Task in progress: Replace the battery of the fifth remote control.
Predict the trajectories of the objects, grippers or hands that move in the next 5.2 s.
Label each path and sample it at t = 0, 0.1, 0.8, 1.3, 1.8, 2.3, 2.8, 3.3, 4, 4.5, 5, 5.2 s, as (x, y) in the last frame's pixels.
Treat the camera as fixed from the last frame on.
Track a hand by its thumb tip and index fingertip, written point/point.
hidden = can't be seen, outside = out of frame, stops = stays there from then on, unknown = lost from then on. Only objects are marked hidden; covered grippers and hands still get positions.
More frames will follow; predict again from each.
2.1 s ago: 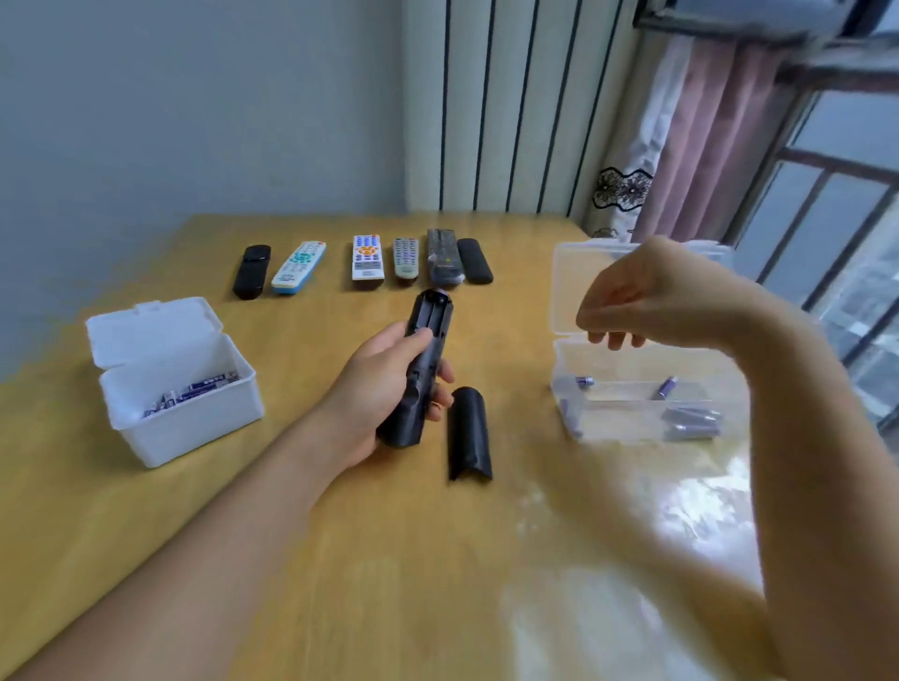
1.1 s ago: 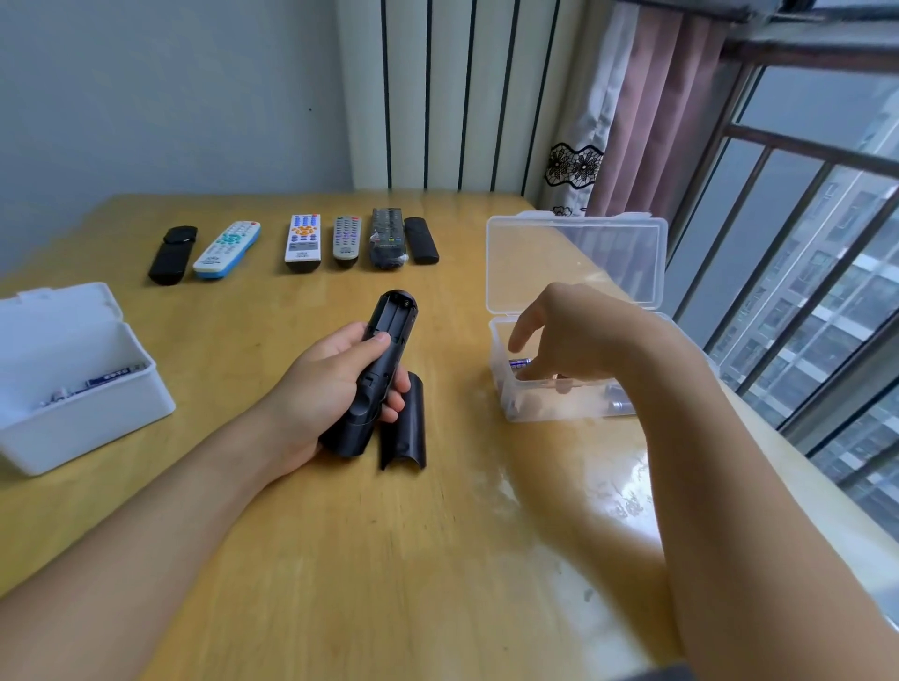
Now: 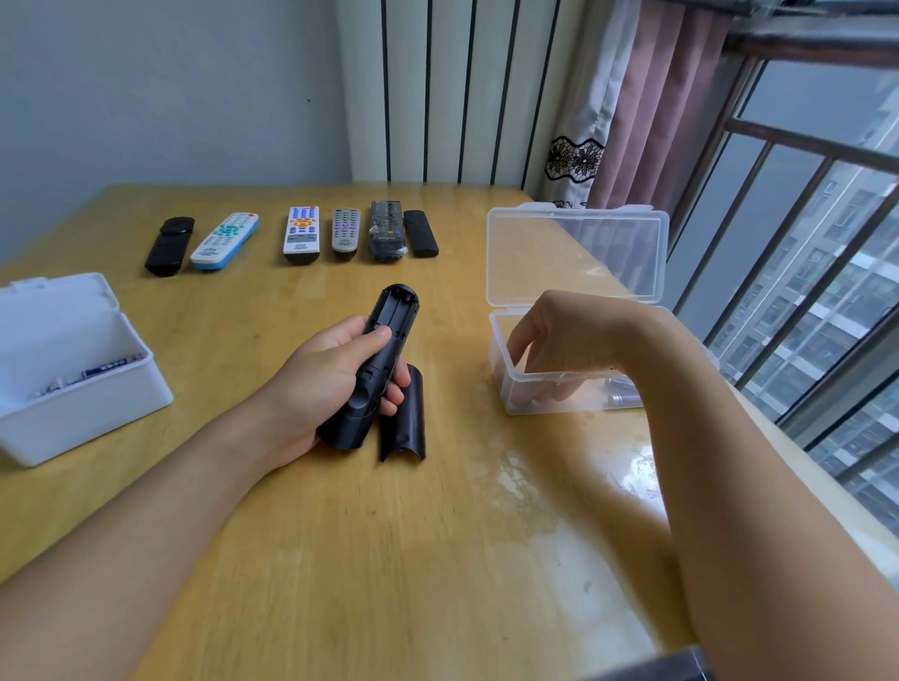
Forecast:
black remote control: (369, 368) (370, 368) (367, 364) (378, 362) (374, 372) (378, 366) (379, 365) (358, 374) (340, 350) (323, 336) (343, 346) (346, 350)
dark blue battery: hidden hidden (471, 283) (417, 289) (398, 312) (404, 300) (408, 302) (385, 305) (338, 266) (295, 265) (330, 263) (334, 271)
dark blue battery: hidden hidden (480, 287) (432, 297) (432, 303) (432, 308) (445, 310) (417, 323) (394, 275) (364, 300) (346, 292) (351, 293)
left hand: (389, 328)/(404, 346) (388, 328)/(406, 345) (395, 327)/(406, 339) (400, 338)/(421, 328) (398, 322)/(412, 346) (398, 315)/(418, 334) (404, 317)/(419, 337) (388, 306)/(396, 343) (341, 266)/(371, 303) (359, 277)/(353, 296) (327, 268)/(370, 299) (331, 274)/(368, 316)
right hand: (512, 407)/(497, 378) (513, 411)/(501, 384) (483, 276)/(485, 259) (432, 275)/(443, 275) (404, 290)/(402, 288) (412, 270)/(407, 286) (421, 285)/(411, 300) (394, 278)/(389, 296) (415, 289)/(394, 279) (383, 308)/(365, 281) (361, 328)/(331, 295) (365, 328)/(339, 304)

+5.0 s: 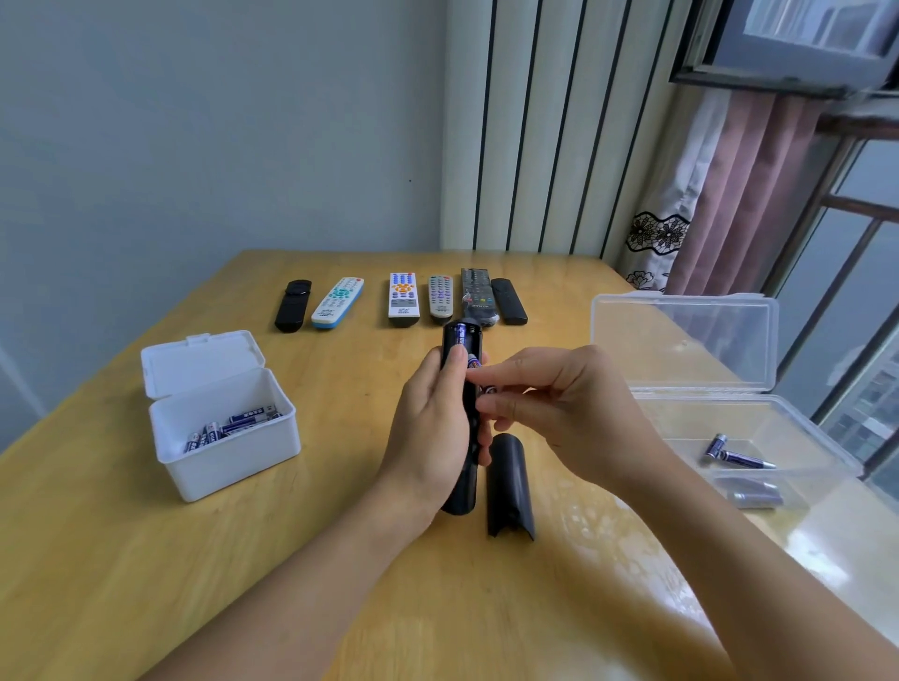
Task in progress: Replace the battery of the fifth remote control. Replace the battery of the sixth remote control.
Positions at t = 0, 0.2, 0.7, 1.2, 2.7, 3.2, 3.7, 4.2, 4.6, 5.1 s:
black remote control: (464, 416) (465, 419) (483, 431) (418, 411) (513, 392) (508, 390) (494, 379) (406, 272) (364, 290) (367, 293)
black battery cover: (508, 486) (508, 486) (508, 486) (508, 486) (550, 349) (531, 357) (510, 354) hidden hidden hidden
dark blue battery: (458, 338) (460, 345) (496, 359) (412, 351) hidden hidden hidden hidden hidden hidden
dark blue battery: (476, 368) (476, 367) (510, 362) (423, 350) hidden hidden hidden hidden hidden hidden
left hand: (456, 344)/(488, 372) (459, 349)/(485, 388) (513, 380)/(521, 391) (429, 360)/(449, 372) (488, 380)/(526, 401) (497, 381)/(523, 389) (483, 367)/(507, 386) (356, 328)/(366, 333) (348, 348)/(350, 335) (338, 353)/(347, 339)
right hand: (484, 402)/(465, 371) (486, 401)/(465, 377) (508, 411)/(499, 345) (479, 466)/(499, 419) (548, 335)/(551, 326) (537, 345)/(536, 326) (513, 340)/(517, 310) (429, 281)/(426, 278) (372, 307)/(376, 313) (319, 324)/(314, 289)

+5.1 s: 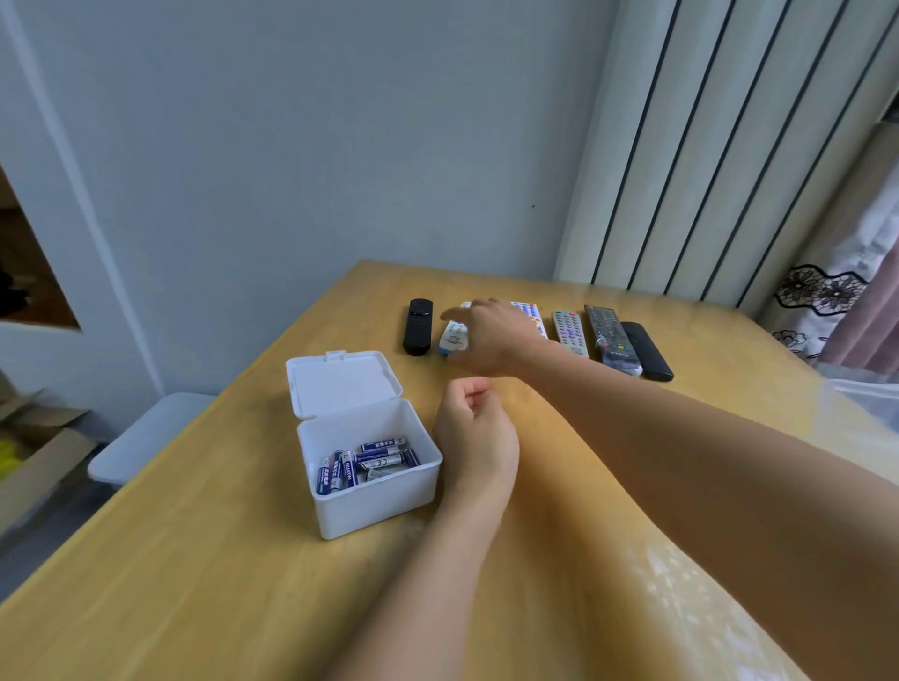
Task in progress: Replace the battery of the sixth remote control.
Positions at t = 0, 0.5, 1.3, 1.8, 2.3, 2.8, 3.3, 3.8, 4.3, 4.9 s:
blue and white remote control: (454, 334) (470, 311) (659, 467) (625, 505) (612, 500) (569, 480) (599, 497) (611, 497) stops
blue battery cover: hidden hidden (712, 416) (679, 460) (691, 452) (679, 467) (686, 551) stops
dark blue battery: hidden hidden hidden hidden hidden (601, 432) (643, 444) (649, 442) (656, 439) (656, 449)
dark blue battery: hidden hidden hidden hidden hidden (604, 435) (645, 449) (650, 446) (655, 442) hidden
left hand: (482, 393)/(493, 379) (484, 387)/(493, 380) (704, 473)/(728, 478) (649, 495)/(668, 503) (650, 465)/(653, 490) (598, 442)/(613, 453) (638, 450)/(655, 479) (645, 448)/(651, 474) (651, 458)/(652, 471) (645, 459)/(644, 473)
right hand: (448, 352)/(444, 313) (462, 335)/(456, 336) (697, 382)/(679, 370) (668, 500)/(668, 442) (700, 464)/(682, 469) (718, 463)/(673, 460) (665, 476)/(659, 467) (659, 426)/(643, 411) (680, 422)/(658, 413) (664, 427)/(645, 430)

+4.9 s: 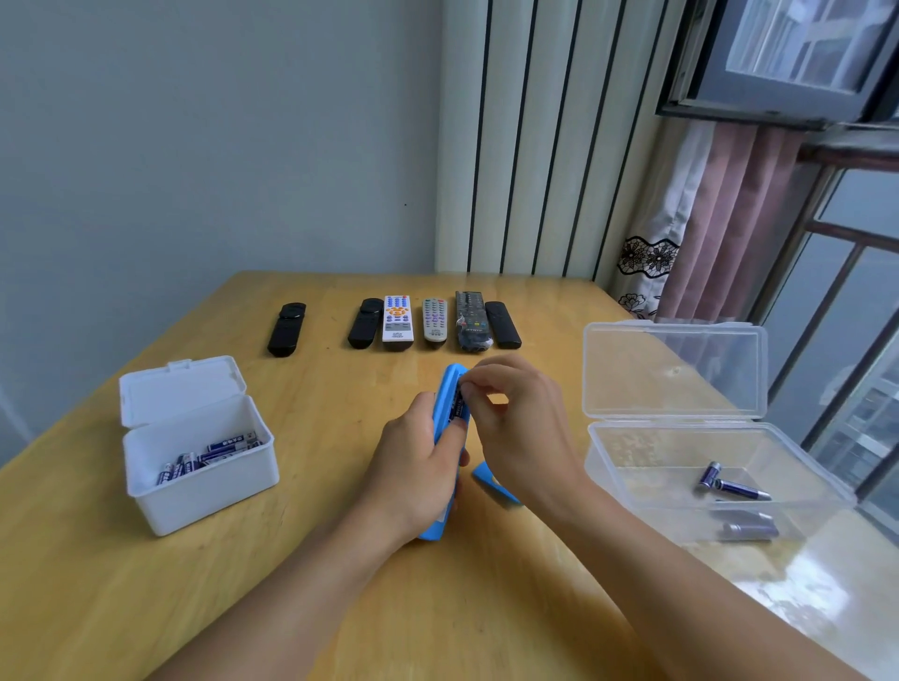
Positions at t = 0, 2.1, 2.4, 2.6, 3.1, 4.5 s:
blue and white remote control: (445, 449) hidden (419, 446) (441, 465) (450, 472) (435, 458)
dark blue battery: (457, 400) hidden (195, 454) hidden hidden hidden
dark blue battery: hidden hidden (437, 402) (473, 421) (478, 428) (455, 413)
right hand: (471, 382)/(457, 387) (228, 378)/(236, 377) (454, 389)/(450, 366) (473, 435)/(460, 415) (484, 448)/(497, 417) (465, 436)/(468, 442)

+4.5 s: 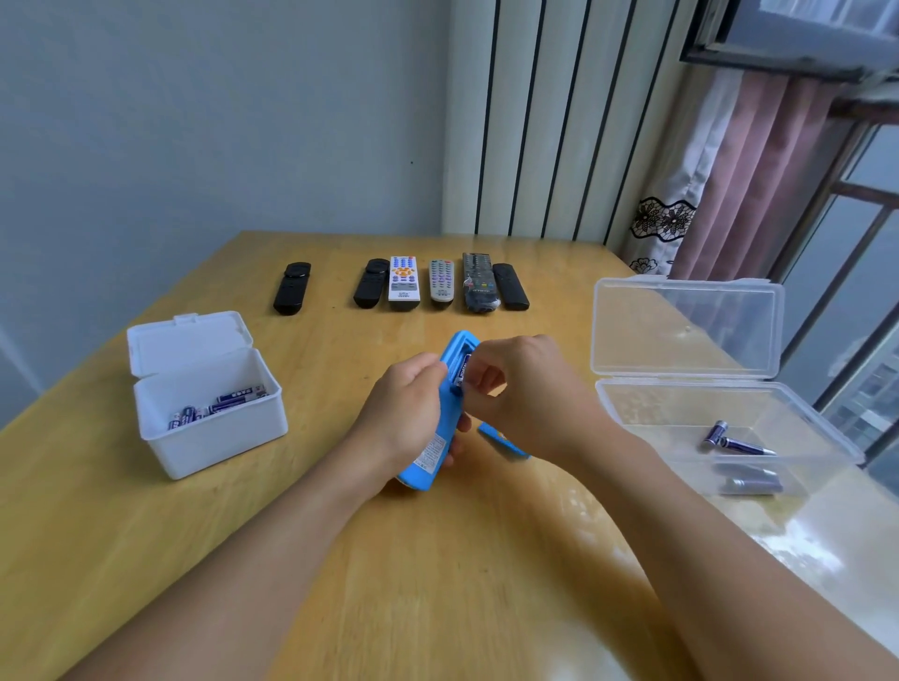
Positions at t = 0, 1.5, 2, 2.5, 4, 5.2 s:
blue and white remote control: (441, 411) (425, 395) (432, 396) (440, 396) (469, 413) (435, 398)
dark blue battery: (462, 368) (472, 341) (174, 370) hidden hidden hidden
dark blue battery: (744, 447) (744, 447) (744, 447) hidden (661, 445) (470, 341)
dark blue battery: (716, 434) (716, 434) (716, 434) hidden hidden (490, 311)
left hand: (439, 365)/(463, 391) (430, 343)/(451, 365) unknown
right hand: (472, 390)/(475, 396) (479, 326)/(474, 332) (192, 344)/(195, 353) (576, 338)/(535, 320) (684, 433)/(675, 449) (482, 338)/(472, 349)

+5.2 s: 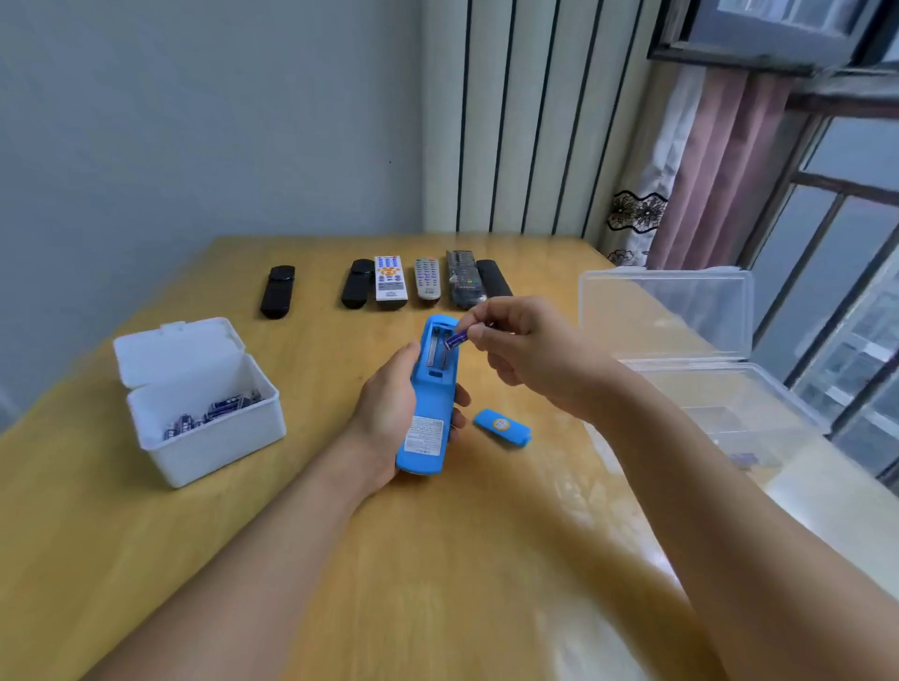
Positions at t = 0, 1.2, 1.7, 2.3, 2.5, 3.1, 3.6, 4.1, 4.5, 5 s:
blue and white remote control: (430, 395) (454, 398) (448, 394) (454, 396) (450, 397) (447, 387) (423, 368) (443, 376) (435, 374) (436, 355)
dark blue battery: (461, 337) (468, 342) (456, 345) (463, 350) (459, 349) (443, 330) (416, 323) (440, 331) (432, 329) (438, 322)
dark blue battery: (479, 307) (509, 335) (509, 334) (509, 333) (505, 333) (493, 324) (483, 316) (483, 326) (484, 334) (465, 322)
left hand: (420, 340)/(462, 367) (468, 352)/(478, 367) (460, 348)/(474, 358) (467, 344)/(480, 360) (464, 345)/(475, 361) (444, 334)/(456, 359) (444, 355)/(435, 336) (490, 377)/(456, 342) (481, 373)/(445, 339) (477, 375)/(444, 339)
right hand: (472, 334)/(463, 344) (466, 332)/(468, 326) (460, 316)/(455, 327) (463, 327)/(457, 340) (457, 328)/(455, 335) (472, 314)/(457, 318) (472, 320)/(476, 313) (481, 319)/(469, 317) (481, 334)/(460, 329) (467, 326)/(459, 344)

